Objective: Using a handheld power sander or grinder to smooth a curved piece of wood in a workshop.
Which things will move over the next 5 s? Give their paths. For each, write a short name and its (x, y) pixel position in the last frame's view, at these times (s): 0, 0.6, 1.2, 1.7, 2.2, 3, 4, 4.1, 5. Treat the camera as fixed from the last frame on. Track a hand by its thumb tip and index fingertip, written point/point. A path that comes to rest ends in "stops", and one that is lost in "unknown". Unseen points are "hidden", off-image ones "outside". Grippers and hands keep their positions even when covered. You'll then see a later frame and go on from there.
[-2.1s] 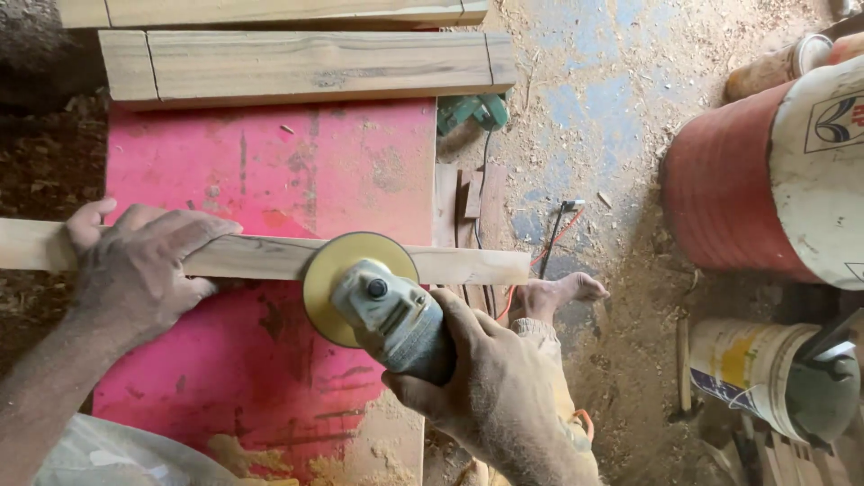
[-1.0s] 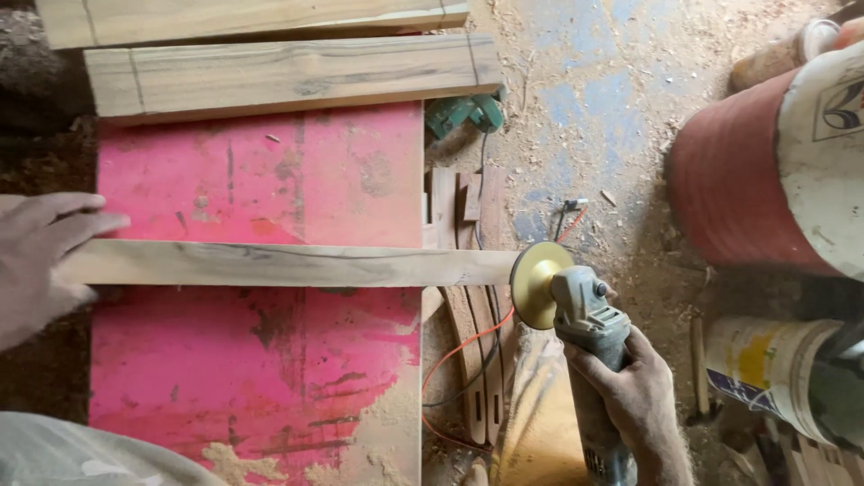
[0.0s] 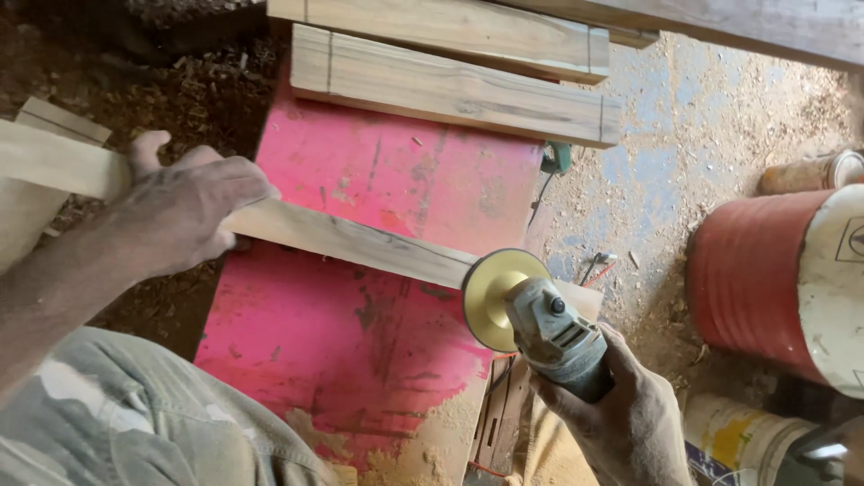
angle grinder with yellow sanding disc: (560, 340) (452, 297) (408, 288) (544, 332) (692, 420) (454, 303) (201, 217) (231, 229) (310, 253)
long curved wooden piece: (311, 231) (305, 225) (302, 225) (319, 232) (373, 250) (351, 244) (434, 251) (438, 248) (413, 241)
left hand: (229, 243)/(266, 196) (241, 228)/(279, 196) (153, 219)/(191, 173) (147, 227)/(190, 174) (170, 258)/(172, 226) (128, 220)/(163, 159) (178, 197)/(209, 165) (177, 200)/(203, 162) (181, 198)/(192, 157)
right hand: (532, 375)/(573, 326) (419, 343)/(476, 269) (384, 347)/(446, 273) (517, 368)/(569, 336) (724, 427)/(731, 403) (426, 347)/(474, 293) (177, 279)/(238, 201) (198, 286)/(259, 211) (277, 307)/(331, 231)

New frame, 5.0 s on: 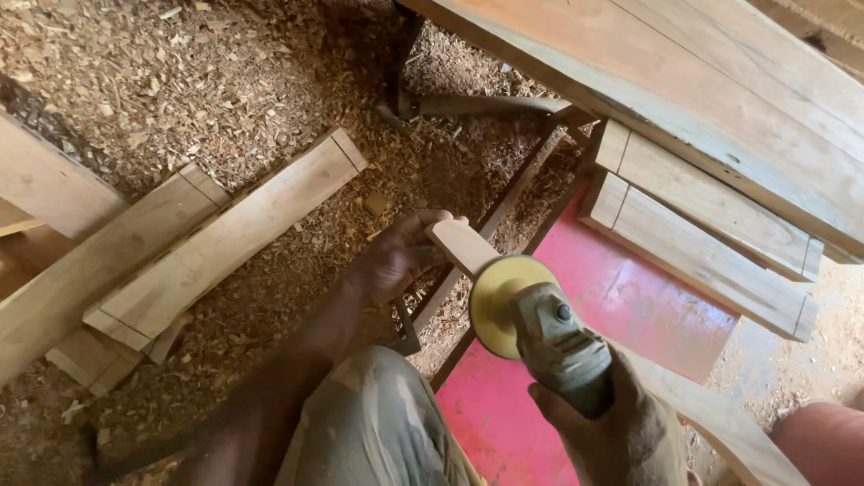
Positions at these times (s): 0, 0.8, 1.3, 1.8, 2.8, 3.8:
angle grinder with yellow sanding disc: (563, 351) (640, 426) (504, 295) (585, 378) (693, 485) (598, 385)
long curved wooden piece: (641, 374) (562, 332) (646, 387) (616, 367) (591, 362) (616, 364)
right hand: (530, 386)/(576, 337) (578, 431)/(628, 389) (480, 340)/(533, 300) (549, 408)/(599, 366) outside/(703, 484) (563, 411)/(620, 369)

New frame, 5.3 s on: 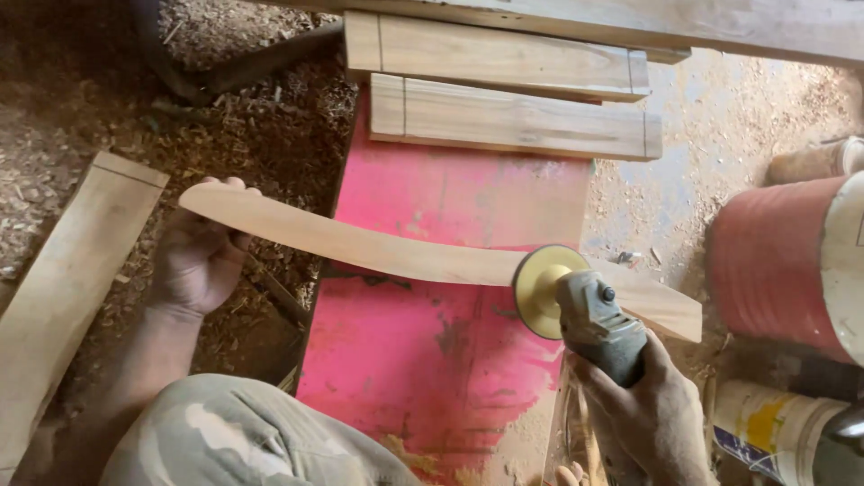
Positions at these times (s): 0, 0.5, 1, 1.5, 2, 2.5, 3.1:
angle grinder with yellow sanding disc: (601, 331) (704, 367) (723, 399) (651, 327) (692, 308) (673, 302) (668, 294)
long curved wooden piece: (439, 263) (364, 254) (414, 248) (466, 264) (473, 265) (446, 258) (455, 267)
left hand: (220, 229)/(219, 186) (187, 232)/(192, 211) (294, 258)/(292, 194) (388, 330)/(407, 271) (396, 326)/(410, 271) (363, 319)/(384, 271) (385, 326)/(403, 272)
right hand: (573, 358)/(620, 329) (689, 383)/(710, 383) (703, 421)/(712, 408) (631, 356)/(658, 342) (667, 318)/(684, 335) (656, 319)/(673, 334) (649, 312)/(668, 327)

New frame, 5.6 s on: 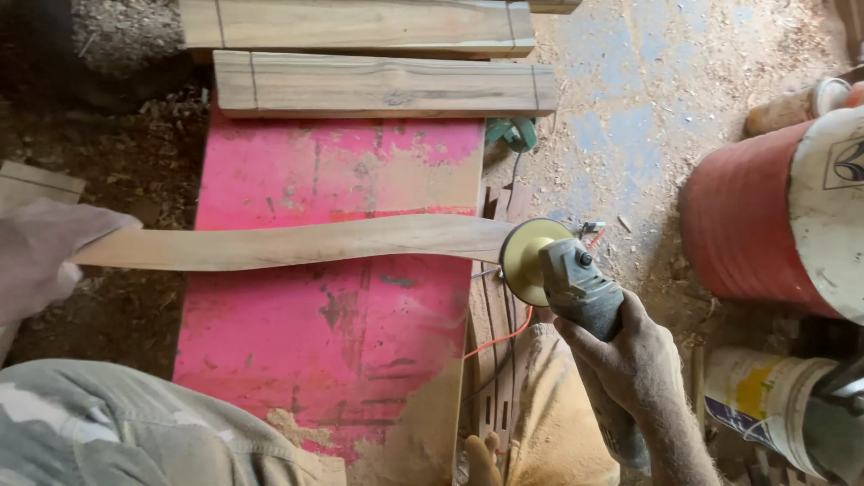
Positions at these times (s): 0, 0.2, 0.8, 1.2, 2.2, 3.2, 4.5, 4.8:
angle grinder with yellow sanding disc: (583, 294) (555, 287) (417, 282) (305, 284) (539, 289) (637, 322) (370, 264) (330, 257)
long curved wooden piece: (283, 246) (310, 243) (323, 246) (357, 244) (314, 246) (293, 234) (275, 232) (225, 226)
left hand: (74, 270)/(128, 221) (85, 268)/(137, 217) (95, 267)/(148, 226) (100, 259)/(151, 224) (83, 258)/(143, 223) (88, 174)/(87, 185) (60, 164)/outside outside
right hand: (562, 321)/(604, 303) (534, 318)/(576, 295) (401, 330)/(443, 270) (293, 337)/(339, 269) (515, 323)/(564, 303) (614, 344)/(648, 335) (359, 309)/(372, 225) (321, 311)/(343, 239)

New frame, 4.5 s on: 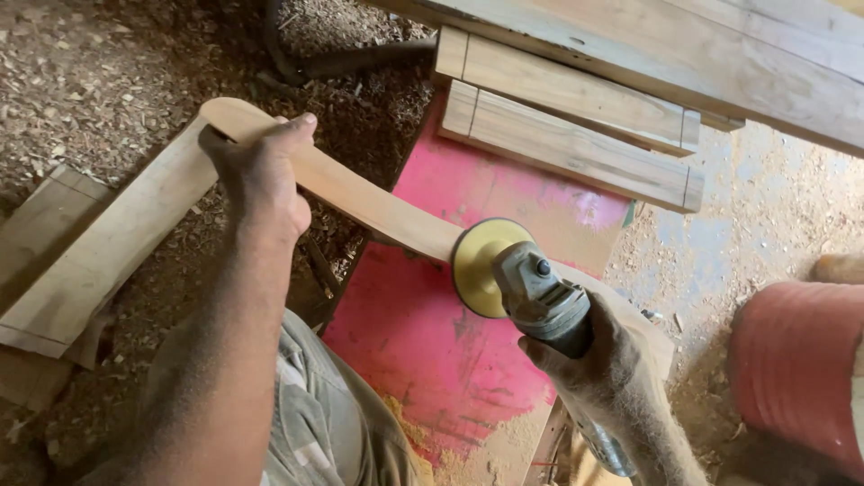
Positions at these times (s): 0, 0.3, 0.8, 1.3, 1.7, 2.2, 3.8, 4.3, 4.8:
angle grinder with yellow sanding disc: (544, 304) (511, 286) (459, 230) (363, 141) (435, 198) (548, 283) (732, 472) (672, 422) hidden
long curved wooden piece: (432, 238) (409, 221) (350, 168) (258, 88) (317, 140) (448, 220) (390, 213) (452, 262) (477, 253)
left hand: (304, 124)/(222, 117) (171, 90)/(226, 100) (120, 121)/(271, 88) (118, 109)/(275, 81) (126, 97)/(276, 76) (311, 109)/(295, 89) (182, 81)/(234, 85) (177, 73)/(299, 86) (383, 75)/(478, 91)
right hand: (522, 341)/(553, 270) (493, 331)/(524, 273) (436, 277)/(483, 230) (340, 199)/(394, 146) (415, 251)/(463, 200) (526, 322)/(566, 287) outside (812, 483)/(842, 433) unknown

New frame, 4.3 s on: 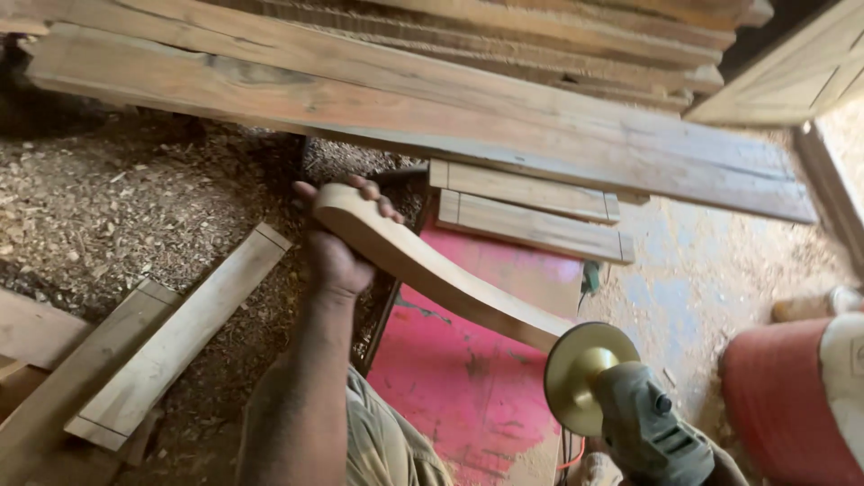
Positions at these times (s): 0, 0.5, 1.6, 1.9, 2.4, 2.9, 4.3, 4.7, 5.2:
angle grinder with yellow sanding disc: (655, 435) hidden (638, 285) (624, 313) (599, 347) (608, 371) (694, 442) (700, 456) outside
long curved wooden piece: (452, 286) (466, 269) (468, 265) (469, 250) (483, 259) (510, 281) (366, 298) (347, 298) (465, 266)
left hand: (294, 184)/(359, 186) (406, 177)/(457, 181) (427, 179)/(478, 183) (406, 180)/(463, 180) (387, 181)/(446, 178) (370, 179)/(423, 180) outside outside (320, 186)/(371, 186)

